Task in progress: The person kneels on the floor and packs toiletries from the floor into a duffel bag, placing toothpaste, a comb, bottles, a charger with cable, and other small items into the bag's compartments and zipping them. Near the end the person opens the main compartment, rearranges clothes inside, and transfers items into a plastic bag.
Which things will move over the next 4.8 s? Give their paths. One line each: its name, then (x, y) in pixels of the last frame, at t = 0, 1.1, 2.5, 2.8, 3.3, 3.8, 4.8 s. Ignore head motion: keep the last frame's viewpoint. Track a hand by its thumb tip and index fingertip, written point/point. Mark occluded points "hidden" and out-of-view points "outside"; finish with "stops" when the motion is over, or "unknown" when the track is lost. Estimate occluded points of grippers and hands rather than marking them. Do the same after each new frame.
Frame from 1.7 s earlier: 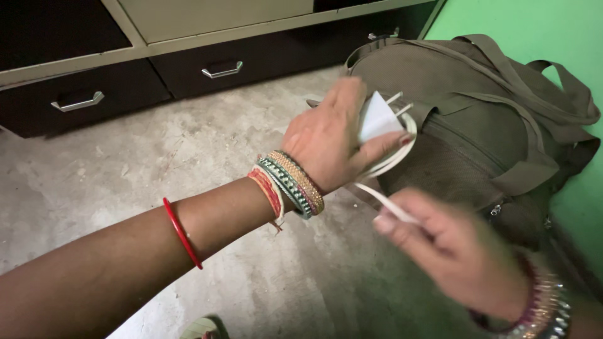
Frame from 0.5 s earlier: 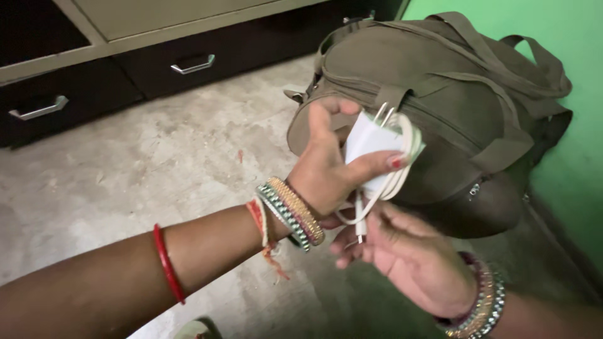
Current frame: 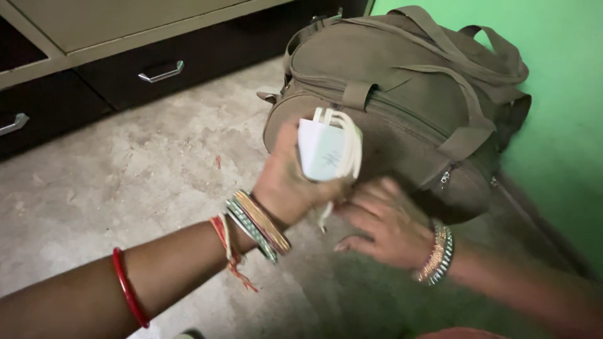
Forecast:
white charger with cable: (328, 149) (402, 168) (419, 156) (414, 157) (418, 162) (423, 168) (428, 172)
olive duffel bag: (396, 113) (406, 105) (398, 107) (395, 105) (400, 108) (403, 111) (395, 111)
left hand: (348, 182)/(318, 122) (389, 189)/(409, 145) (408, 168)/(407, 144) (390, 164)/(387, 149) (388, 166)/(388, 157) (407, 179)/(430, 153) (422, 179)/(424, 164)
right hand: (346, 237)/(339, 213) (449, 123)/(465, 114) (420, 205)/(413, 193) (408, 197)/(399, 170) (411, 201)/(407, 195) (456, 167)/(436, 150) (451, 187)/(435, 175)

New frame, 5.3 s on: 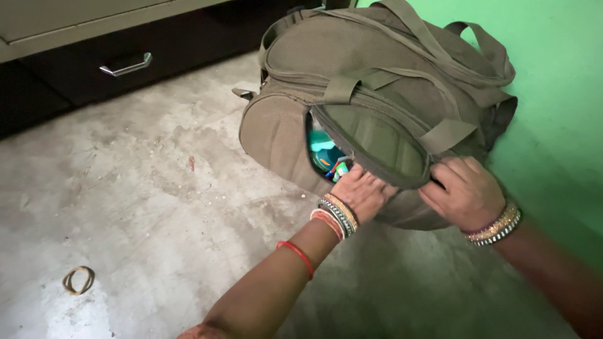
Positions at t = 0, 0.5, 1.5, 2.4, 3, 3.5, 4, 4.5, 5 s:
olive duffel bag: (375, 111) (372, 111) (376, 107) (382, 110) (374, 116) (376, 119) (371, 118) (375, 128) (378, 126)
left hand: (382, 196)/(397, 182) (360, 166)/(356, 139) (380, 170)/(394, 131) (384, 164)/(393, 127) (379, 170)/(392, 129) (354, 192)/(394, 136) (356, 181)/(390, 133) (347, 155)/(404, 138) (349, 153)/(405, 138)
right hand: (424, 190)/(427, 185) (392, 198)/(379, 163) (381, 211)/(365, 196) (434, 189)/(434, 181) (410, 201)/(419, 204) (418, 215)/(431, 219) (418, 215)/(429, 218) (445, 217)/(455, 214) (461, 225)/(463, 217)

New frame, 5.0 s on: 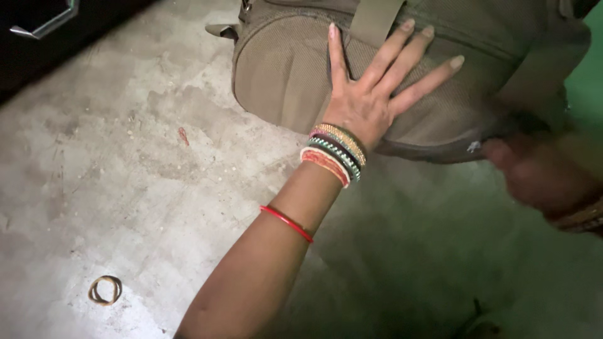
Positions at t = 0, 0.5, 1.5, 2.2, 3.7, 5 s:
left hand: (375, 91)/(460, 58) (376, 105)/(459, 64) (381, 93)/(440, 64) (365, 144)/(345, 137) (338, 146)/(339, 140) (327, 145)/(325, 146)
right hand: (499, 153)/(499, 143) (428, 167)/(435, 173) (387, 159)/(393, 163) (386, 159)/(388, 151) (406, 148)/(438, 98) (402, 144)/(437, 99)

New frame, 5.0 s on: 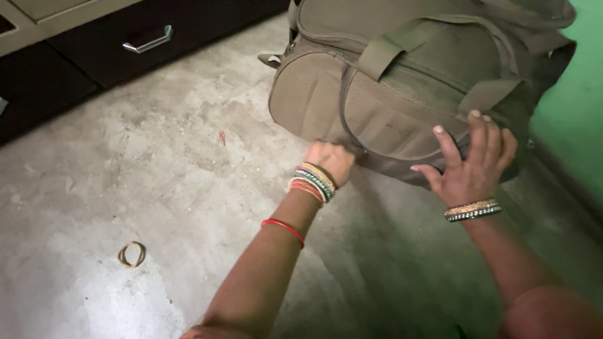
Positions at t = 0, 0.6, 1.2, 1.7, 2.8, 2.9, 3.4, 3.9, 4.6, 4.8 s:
olive duffel bag: (413, 75) (425, 66) (430, 64) (447, 62) (399, 93) (395, 94) (406, 95) (418, 92) (433, 87) (429, 86)
left hand: (342, 162)/(341, 163) (316, 97)/(311, 106) (334, 63)/(330, 62) (409, 100)/(391, 84) (489, 141)/(478, 83) (482, 149)/(473, 88) (472, 162)/(479, 89) (493, 161)/(487, 81) (431, 110)/(433, 86) (359, 93)/(362, 67)
right hand: (406, 165)/(437, 126) (414, 165)/(442, 126) (412, 163)/(437, 129) (530, 113)/(561, 99) (525, 149)/(512, 133) (524, 147)/(512, 138) (535, 133)/(547, 124) (534, 107)/(537, 97) (459, 150)/(467, 125) (454, 165)/(459, 145)

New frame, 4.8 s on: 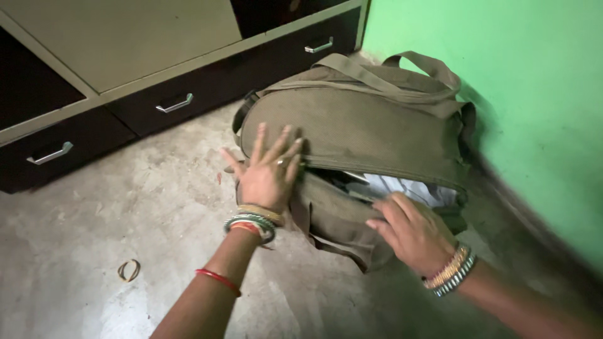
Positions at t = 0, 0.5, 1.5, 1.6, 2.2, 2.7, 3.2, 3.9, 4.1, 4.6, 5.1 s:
olive duffel bag: (353, 158) (352, 158) (353, 168) (352, 165) (354, 159) (345, 150) (342, 155) (351, 154) (332, 155) stops
steel bottle in white wrapper: (400, 189) (400, 189) (400, 189) (400, 189) (400, 189) (400, 189) (377, 183) (459, 145) (398, 136) (167, 138) (155, 179)
left hand: (302, 160)/(305, 141) (288, 161)/(276, 161) (299, 178)/(297, 153) (314, 220)/(318, 193) (317, 247)/(311, 232) (342, 106)/(362, 82) (297, 117)/(323, 103) (310, 127)/(318, 115) (305, 147)/(329, 137) (218, 195)/(212, 147) (218, 209)/(193, 166)
right hand: (373, 224)/(379, 207) (376, 235)/(385, 220) (375, 200)/(367, 189) (387, 182)/(383, 164) (364, 198)/(360, 192) (357, 211)/(352, 204) (363, 201)/(371, 161) (462, 144)/(474, 127) (469, 125)/(465, 116) (187, 161)/(200, 100) (180, 196)/(171, 154)

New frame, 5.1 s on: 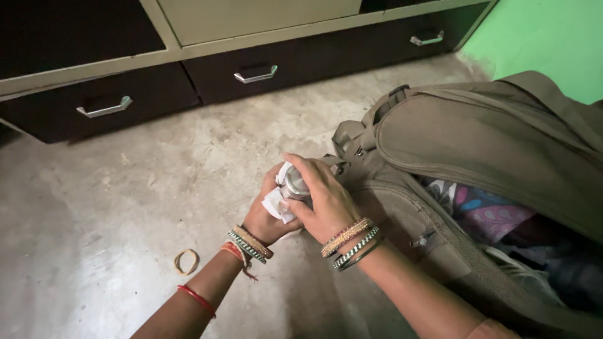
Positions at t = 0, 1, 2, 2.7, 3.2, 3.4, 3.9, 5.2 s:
olive duffel bag: (490, 198) (489, 191) (512, 193) (508, 194) (503, 195) (505, 196) (503, 191) (506, 208)
steel bottle in white wrapper: (288, 190) (372, 172) stops
leaf-print and checkered cloth: (485, 212) (485, 212) (552, 244) (532, 256) (505, 256) (495, 252) (495, 252) (510, 239)
white plastic bag with black lettering: hidden hidden (511, 165) (511, 165) (511, 165) (494, 165) (467, 167) (506, 181)
left hand: (308, 219)/(287, 163) (370, 243)/(380, 200) (421, 136)/(487, 111) (415, 147)/(481, 122) (416, 147)/(481, 120) (417, 147)/(484, 121) (415, 144)/(480, 118) (397, 170)/(423, 149)
right hand: (285, 204)/(287, 152) (541, 164)/(528, 135) (503, 277)/(496, 238) (492, 288)/(487, 247) (471, 259)/(484, 250) (462, 195)/(477, 153) (472, 165)/(493, 152) (530, 251)/(520, 224)

